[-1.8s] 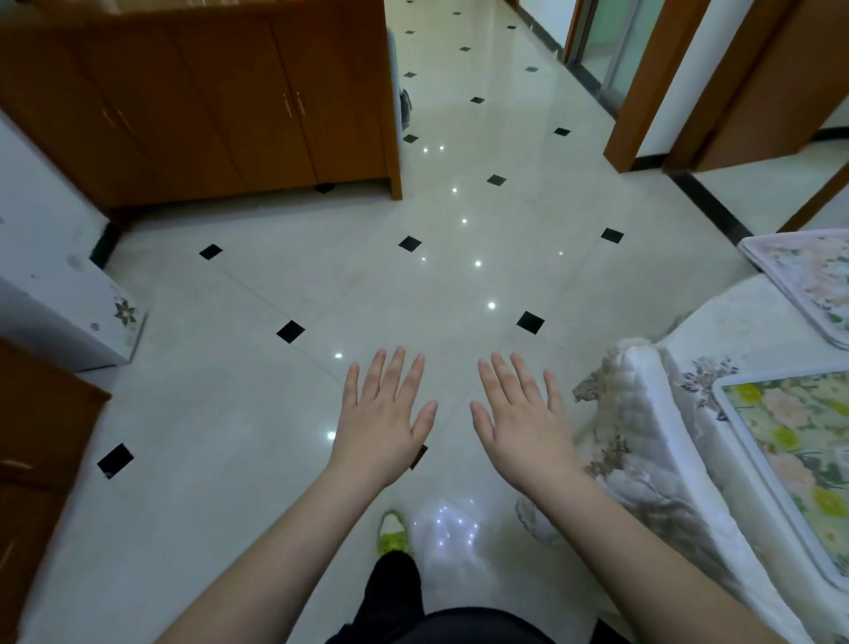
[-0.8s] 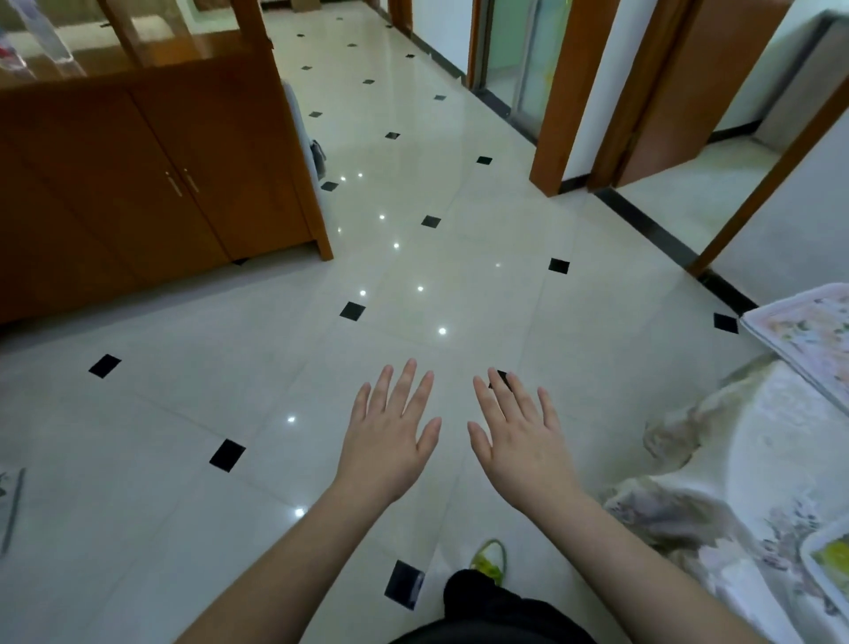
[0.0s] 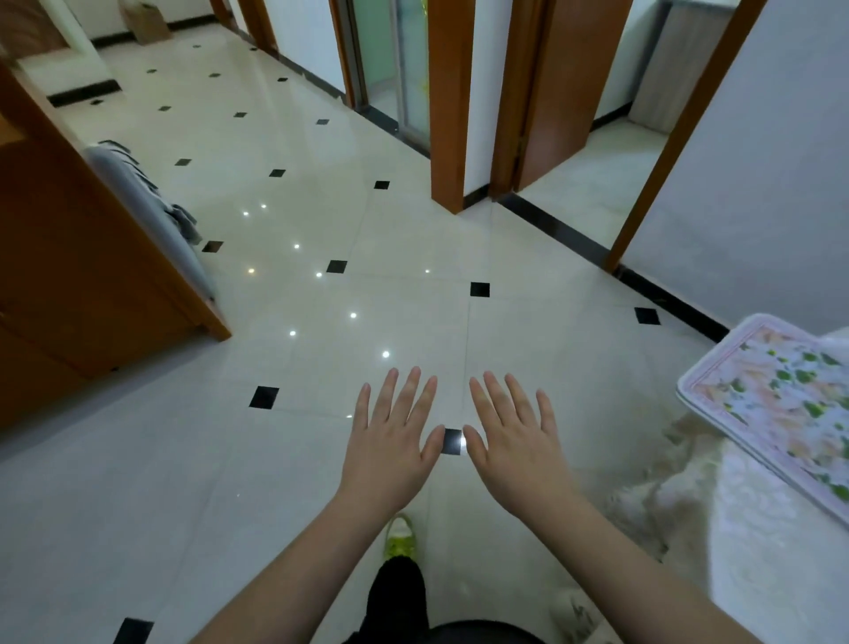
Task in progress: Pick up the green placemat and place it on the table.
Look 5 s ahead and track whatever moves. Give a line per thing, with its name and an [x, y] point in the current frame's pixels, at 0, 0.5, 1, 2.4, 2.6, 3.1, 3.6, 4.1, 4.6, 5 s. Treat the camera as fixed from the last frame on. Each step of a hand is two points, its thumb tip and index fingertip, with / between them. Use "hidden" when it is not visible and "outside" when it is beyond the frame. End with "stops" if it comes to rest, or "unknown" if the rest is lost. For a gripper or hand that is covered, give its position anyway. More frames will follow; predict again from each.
placemat with green leaves and peach flowers: [785, 402] [785, 402] [785, 402] [785, 402] [785, 402] [785, 402] [785, 402] [785, 402] [796, 398] [804, 390]
left hand: [441, 424]/[429, 371] [426, 276]/[427, 243] [541, 227]/[548, 201] [810, 276]/[827, 290] [833, 296]/outside [822, 391]/outside [815, 393]/outside [841, 371]/outside [814, 370]/outside [824, 358]/outside
right hand: [468, 421]/[479, 372] [463, 295]/[480, 262] [565, 245]/[586, 221] [822, 302]/outside [821, 336]/outside [810, 410]/outside [797, 413]/[825, 450] [798, 419]/[836, 458] [762, 427]/[780, 467] [763, 427]/[786, 469]

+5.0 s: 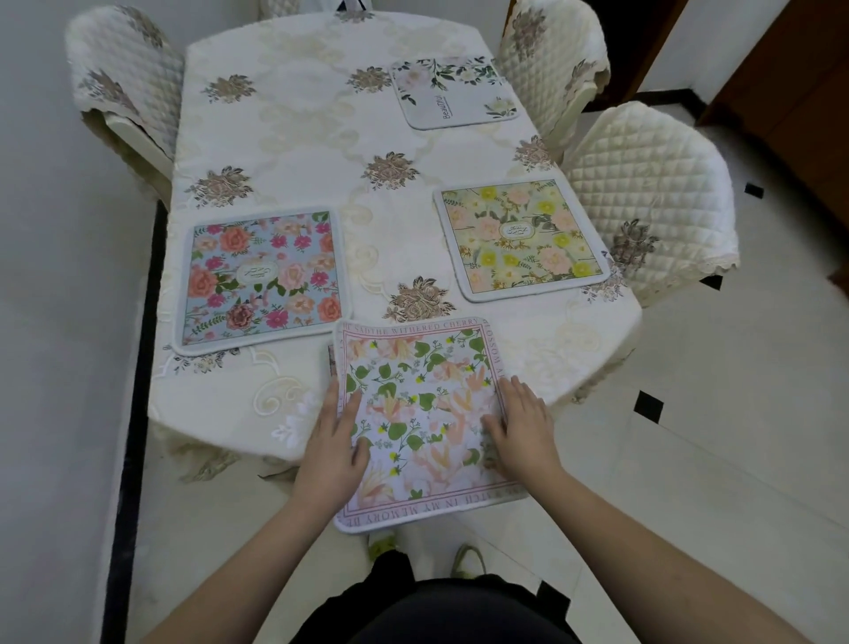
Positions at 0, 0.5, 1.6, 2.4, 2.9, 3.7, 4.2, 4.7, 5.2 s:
placemat with green leaves and peach flowers: [422, 418] [422, 419] [302, 522] outside outside outside outside outside outside
left hand: [363, 435]/[358, 388] [352, 424]/[320, 374] [196, 592]/[122, 563] outside outside outside outside outside outside
right hand: [488, 412]/[504, 376] [494, 404]/[506, 369] [391, 461]/[377, 397] outside outside outside outside [5, 193]/[13, 150] [74, 106]/[87, 72]

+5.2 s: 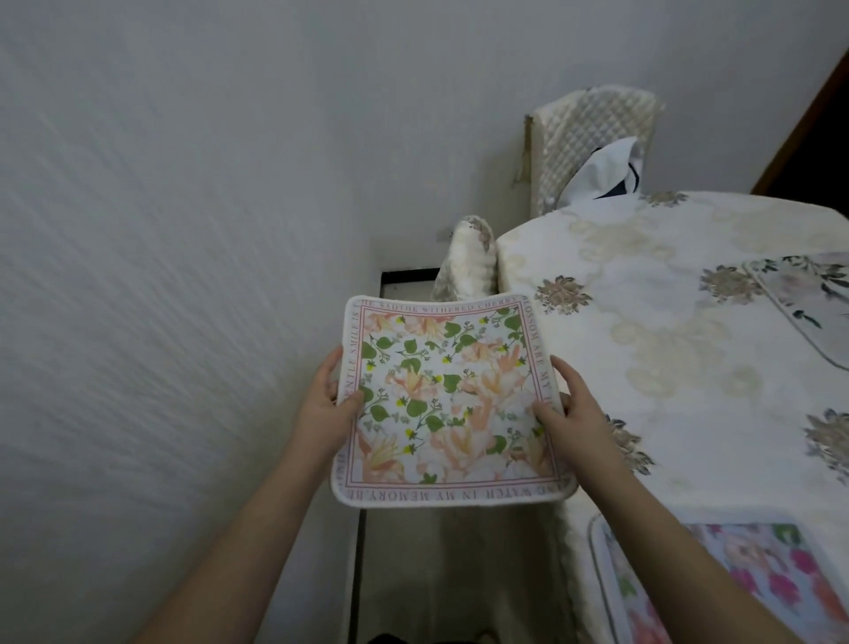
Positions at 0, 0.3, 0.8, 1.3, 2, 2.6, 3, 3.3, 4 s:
placemat with green leaves and peach flowers: [448, 400] [466, 348] [467, 278] [536, 262] [619, 298] [598, 312] [589, 324] stops
left hand: [364, 393]/[344, 348] [390, 338]/[374, 298] [412, 260]/[407, 224] [491, 231]/[499, 203] [588, 256]/[605, 232] [591, 268]/[615, 254] [577, 283]/[602, 269] [576, 283]/[600, 267] [629, 316]/[657, 310]
right hand: [534, 401]/[547, 357] [545, 353]/[562, 314] [534, 292]/[555, 263] [597, 288]/[627, 264] [658, 347]/[703, 342] [610, 363]/[629, 367] [604, 377]/[614, 381] [599, 384]/[609, 391] [634, 321]/[665, 320]

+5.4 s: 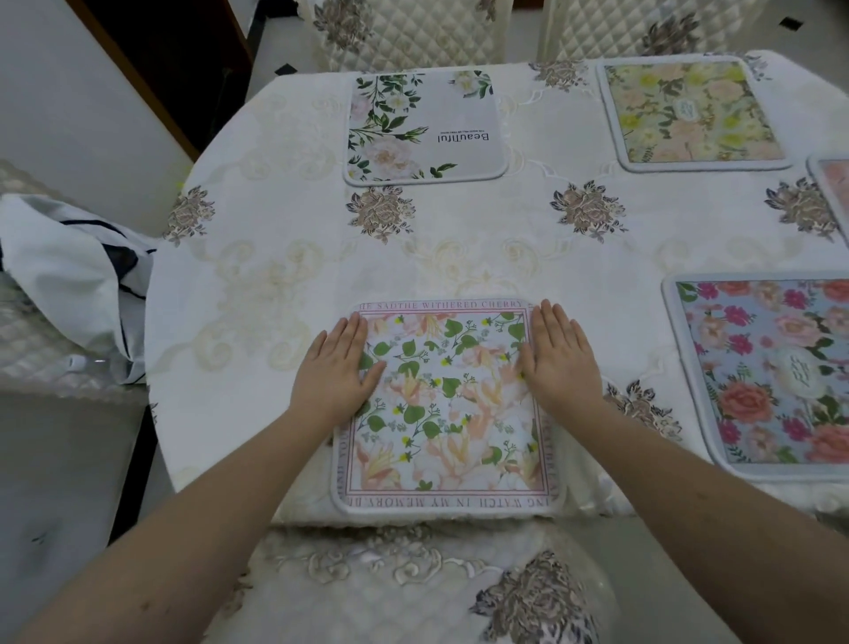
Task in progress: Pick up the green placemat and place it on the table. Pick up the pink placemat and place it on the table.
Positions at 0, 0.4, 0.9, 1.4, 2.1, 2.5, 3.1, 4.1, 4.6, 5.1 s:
left hand: [378, 357]/[359, 315] [426, 387]/[417, 349] [408, 405]/[399, 359] [406, 439]/[405, 392] [366, 502]/[370, 411] [354, 453]/[339, 400] [588, 475]/[574, 396] outside outside outside
right hand: [529, 341]/[542, 307] [441, 384]/[448, 346] [476, 406]/[485, 360] [447, 449]/[457, 387] [480, 511]/[476, 412] [530, 474]/[541, 447] [651, 504]/[678, 443] outside outside outside

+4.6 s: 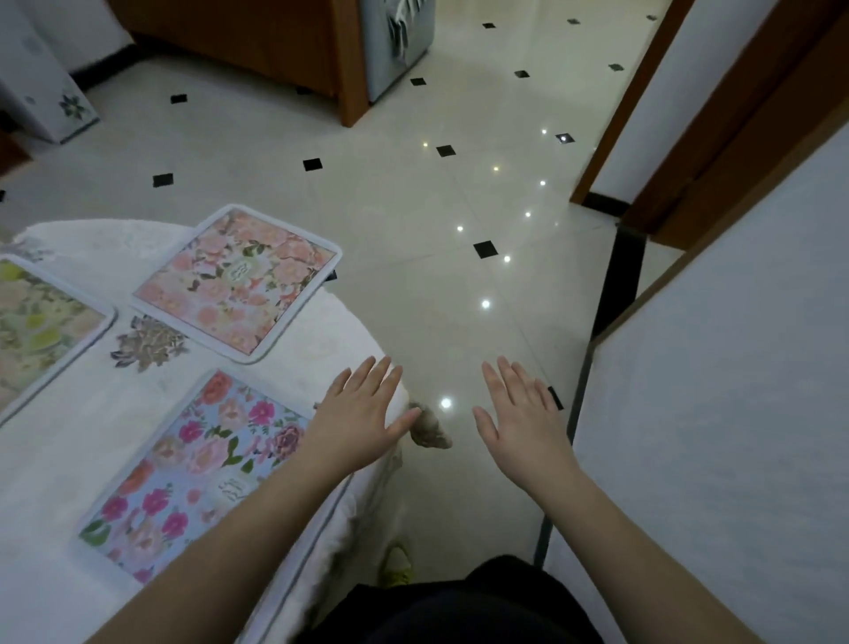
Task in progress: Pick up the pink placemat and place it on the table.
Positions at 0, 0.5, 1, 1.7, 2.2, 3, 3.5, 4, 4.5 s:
left hand: [415, 406]/[398, 359] [513, 301]/[490, 268] [530, 218]/[502, 189] [438, 140]/[415, 125] [387, 117]/[357, 112] [283, 151]/[250, 162] [230, 204]/[194, 226] [251, 263]/[227, 288] [281, 275]/[265, 300]
right hand: [479, 404]/[489, 359] [549, 320]/[558, 286] [561, 238]/[566, 208] [470, 148]/[469, 121] [405, 116]/[395, 94] [288, 129]/[260, 112] [214, 173]/[176, 166] [193, 233]/[155, 247] [211, 249]/[181, 270]

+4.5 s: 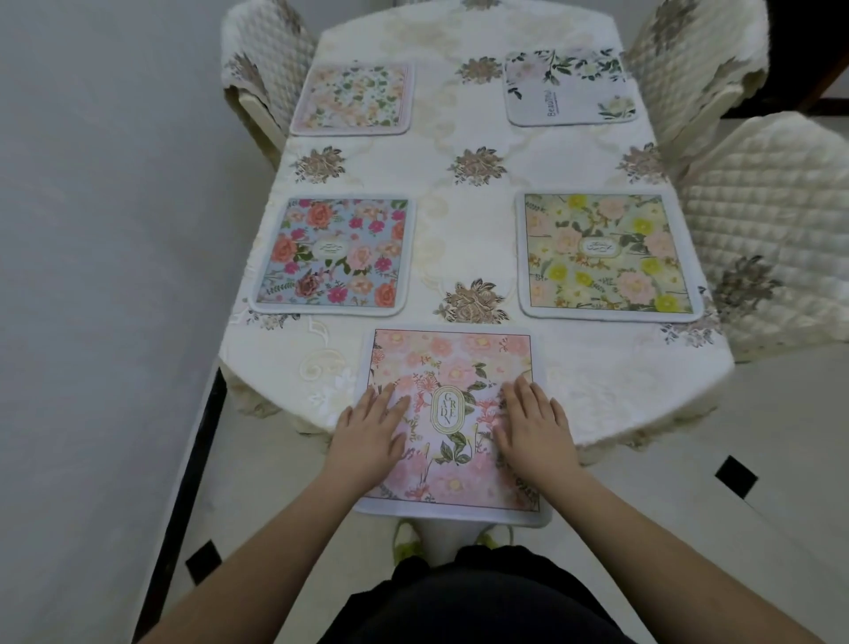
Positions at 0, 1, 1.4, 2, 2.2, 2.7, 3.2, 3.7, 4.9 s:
pink floral placemat: [450, 417] [447, 416] [444, 430] [457, 399] [484, 385] [728, 397] outside outside outside
left hand: [402, 430]/[404, 394] [368, 402]/[346, 371] [373, 423]/[361, 379] [374, 369]/[368, 322] [391, 342]/[387, 290] [586, 291]/[601, 220] outside outside outside
right hand: [497, 420]/[509, 381] [521, 423]/[552, 382] [508, 433]/[521, 410] [547, 416]/[583, 371] [590, 413]/[615, 365] outside unknown

